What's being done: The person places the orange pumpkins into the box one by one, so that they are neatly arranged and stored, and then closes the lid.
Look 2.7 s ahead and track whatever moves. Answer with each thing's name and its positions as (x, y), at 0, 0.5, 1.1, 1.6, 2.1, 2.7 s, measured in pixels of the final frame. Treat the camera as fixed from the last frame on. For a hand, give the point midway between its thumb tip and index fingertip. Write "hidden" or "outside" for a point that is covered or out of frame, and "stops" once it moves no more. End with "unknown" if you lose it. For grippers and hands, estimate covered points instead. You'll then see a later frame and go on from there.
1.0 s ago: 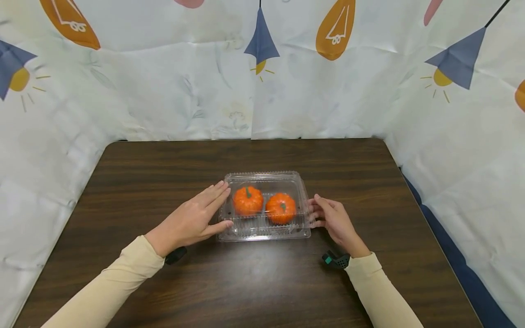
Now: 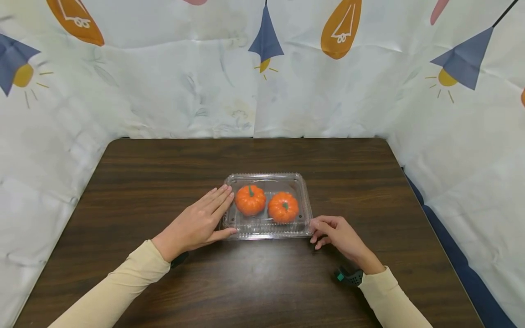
left hand: (225, 215) (225, 216) (208, 219) (214, 240) (215, 243) (217, 244)
right hand: (303, 228) (300, 238) stops

